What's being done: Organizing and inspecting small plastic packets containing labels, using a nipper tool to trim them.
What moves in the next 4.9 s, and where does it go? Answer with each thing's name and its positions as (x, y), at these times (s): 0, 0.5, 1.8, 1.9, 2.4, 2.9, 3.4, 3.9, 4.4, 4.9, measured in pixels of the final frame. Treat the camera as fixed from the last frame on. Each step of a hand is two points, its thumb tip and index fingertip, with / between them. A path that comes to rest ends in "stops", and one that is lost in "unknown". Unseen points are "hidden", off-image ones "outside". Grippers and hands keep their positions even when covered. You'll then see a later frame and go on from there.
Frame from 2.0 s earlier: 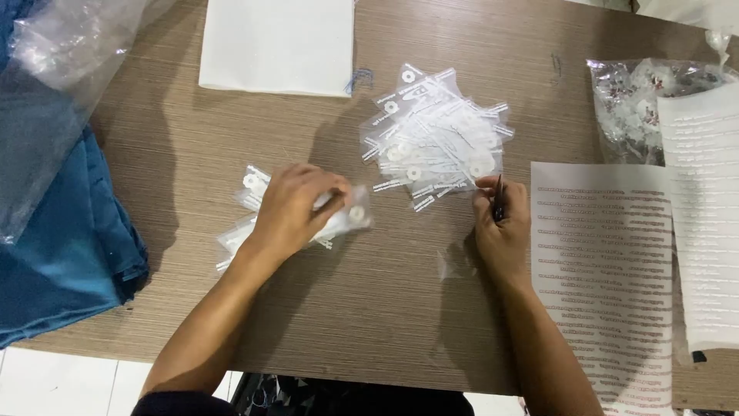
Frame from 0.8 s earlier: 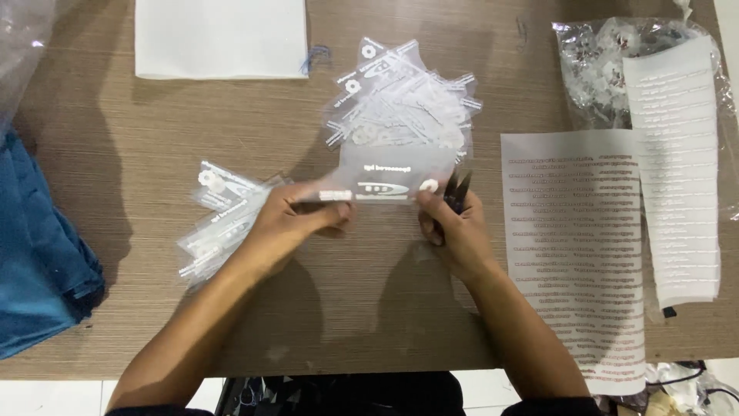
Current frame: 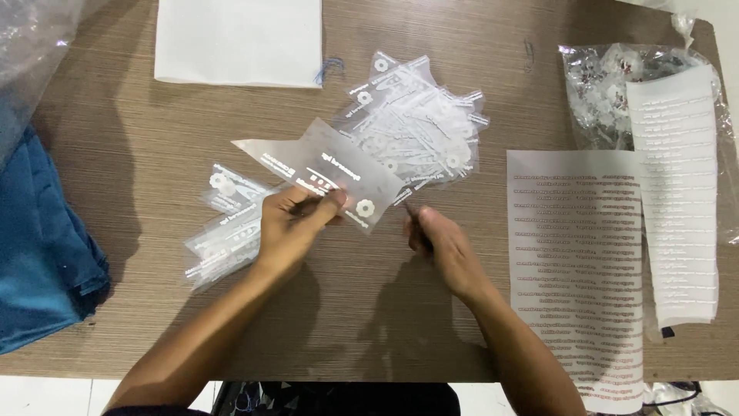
dark-handled nipper: (419, 224) (411, 221) (408, 221) stops
clear printed label packet: (333, 177) (346, 184) (348, 187) (348, 187) (348, 188) (347, 189) (347, 189) (347, 194) (342, 197) (343, 199)
left hand: (345, 193)/(341, 194) (353, 208)/(349, 207) (359, 212)/(357, 209) (358, 214)/(357, 210) (358, 213)/(356, 210) (357, 211)/(357, 208) (361, 212)/(360, 207) (361, 216)/(355, 217) (373, 216)/(373, 214) (375, 216)/(374, 212)
right hand: (423, 208)/(403, 240) (413, 214)/(405, 245) stops

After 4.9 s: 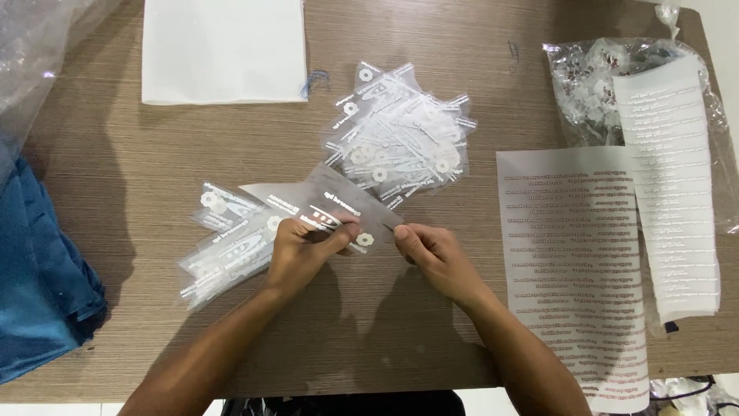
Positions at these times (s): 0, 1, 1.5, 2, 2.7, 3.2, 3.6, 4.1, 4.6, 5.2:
dark-handled nipper: (393, 230) (388, 231) (383, 233) (381, 235) (376, 236) (375, 237) (373, 236) (371, 236) (370, 234) (417, 215)
clear printed label packet: (330, 213) (339, 220) (340, 227) (341, 235) (343, 243) (347, 245) (353, 250) (355, 256) (354, 257) (360, 278)
left hand: (363, 228)/(362, 224) (367, 246)/(371, 237) (365, 239)/(366, 233) (366, 244)/(364, 240) (364, 233)/(359, 226) (368, 232)/(362, 233) (375, 238)/(370, 236) (381, 247)/(375, 246) (375, 254)/(369, 254) (380, 265)/(376, 264)
right hand: (399, 226)/(404, 260) (392, 228)/(402, 264) (389, 230)/(395, 262) (387, 234)/(390, 265) (380, 235)/(388, 266) (382, 233)/(387, 265) (380, 233)/(386, 264) (374, 228)/(378, 262) (373, 227)/(371, 260) (404, 213)/(392, 220)

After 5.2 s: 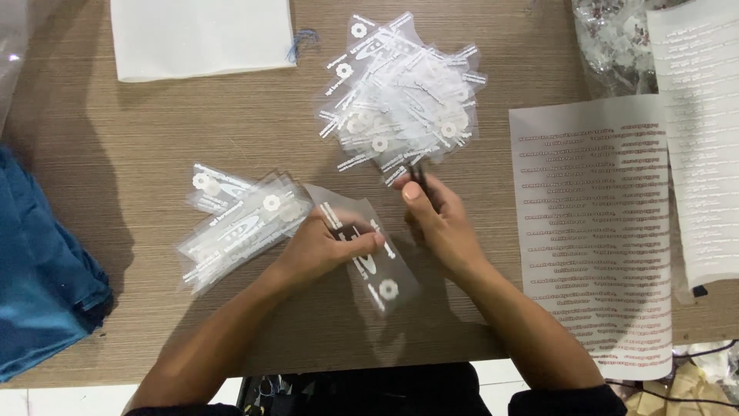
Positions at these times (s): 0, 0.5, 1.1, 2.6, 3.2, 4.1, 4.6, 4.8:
dark-handled nipper: (421, 185) (388, 231) (391, 208) (469, 162) (478, 154) (447, 173) stops
clear printed label packet: (364, 254) (342, 215) (353, 242) (390, 167) (411, 143) hidden hidden hidden
small stack of clear label packets: (240, 231) (240, 231) (240, 231) (240, 231) (240, 231) (257, 238) (245, 266) (251, 289)
left hand: (384, 241)/(380, 239) (339, 182)/(342, 181) (362, 210)/(368, 221) (337, 192)/(335, 175) (226, 203)/(181, 137) (260, 258)/(245, 198) (232, 223)/(238, 204) (233, 224)/(235, 206)
right hand: (406, 184)/(394, 191) (360, 248)/(369, 253) (396, 203)/(394, 234) (447, 157)/(444, 165) (454, 148)/(452, 154) (421, 170)/(421, 170) stops

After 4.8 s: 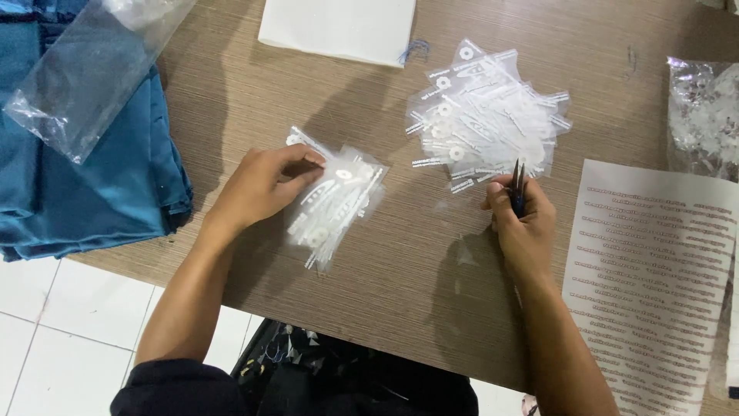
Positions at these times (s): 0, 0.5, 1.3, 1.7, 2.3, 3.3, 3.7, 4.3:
dark-handled nipper: (517, 191) (512, 195) (471, 220) (498, 208) (486, 227) (457, 210) (454, 210) (449, 210)
clear printed label packet: (327, 202) (354, 166) (400, 180) (406, 191) (400, 262) (409, 246) stops
left hand: (318, 177)/(324, 163) (340, 158)/(336, 143) (380, 162)/(386, 147) (335, 129)/(397, 158) (370, 161)/(425, 239) (429, 209)/(432, 210) stops
right hand: (493, 184)/(492, 183) (488, 185)/(487, 187) (443, 225)/(440, 216) (469, 208)/(467, 208) (455, 229)/(453, 221) (463, 205)/(458, 241) (458, 205)/(458, 241) (452, 206)/(453, 242)

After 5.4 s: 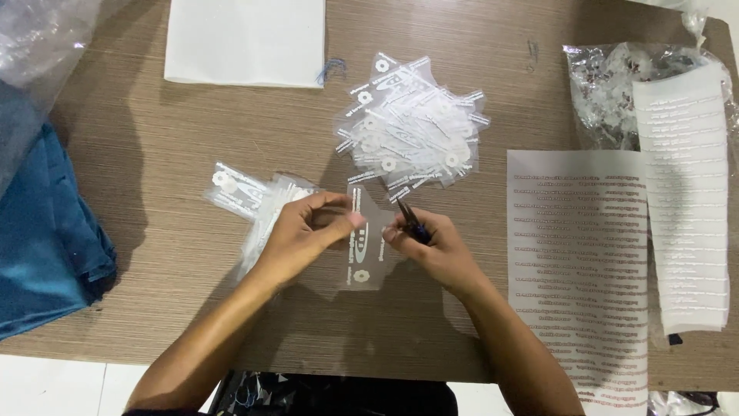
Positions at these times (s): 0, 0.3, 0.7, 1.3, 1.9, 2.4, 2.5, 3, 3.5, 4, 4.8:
dark-handled nipper: (413, 223) (420, 217) (419, 216) (430, 213) (410, 215) (399, 216) (398, 216) (392, 216) stops
clear printed label packet: (367, 239) (362, 222) (350, 200) (370, 255) (342, 207) (328, 186) (331, 188) (360, 210) (366, 218) (369, 222) (372, 226)
left hand: (361, 219)/(354, 205) (366, 214)/(357, 211) (340, 195)/(339, 177) (358, 229)/(362, 204) (337, 205)/(327, 197) (326, 185)/(318, 181) (329, 186)/(320, 185) (361, 202)/(354, 206) (363, 214)/(357, 216) (369, 217)/(363, 217) (371, 223)/(366, 224)
right hand: (383, 238)/(388, 237) (388, 231)/(395, 233) (383, 232)/(389, 222) (394, 222)/(396, 199) (413, 194)/(396, 226) (405, 207)/(390, 232) (401, 209)/(389, 232) (389, 210)/(385, 240) (388, 205)/(390, 242) (384, 205)/(390, 248) (383, 206)/(391, 249)

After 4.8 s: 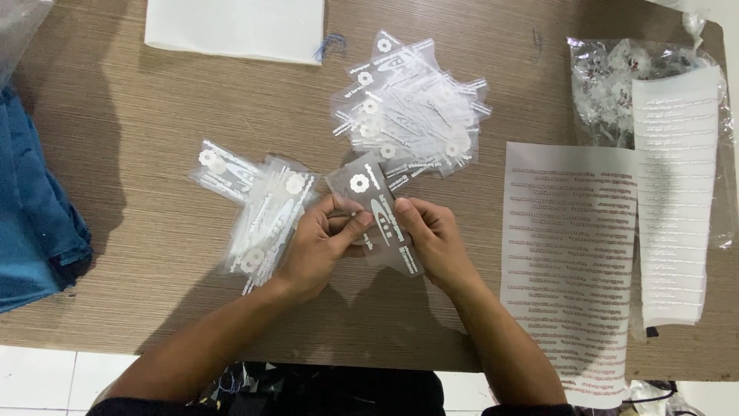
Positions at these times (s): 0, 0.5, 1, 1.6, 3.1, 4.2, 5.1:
clear printed label packet: (374, 215) (379, 221) (378, 223) (377, 229) (390, 247) (339, 201) (337, 224)
left hand: (374, 212)/(367, 213) (378, 216)/(371, 218) (377, 213)/(377, 206) (379, 219)/(379, 214) (390, 232)/(389, 225) (338, 187)/(337, 183) (349, 203)/(349, 200)
right hand: (389, 195)/(395, 240) (395, 192)/(398, 236) (393, 195)/(397, 238) (397, 199)/(394, 232) (403, 192)/(396, 231) (392, 215)/(380, 235) (404, 202)/(395, 233)

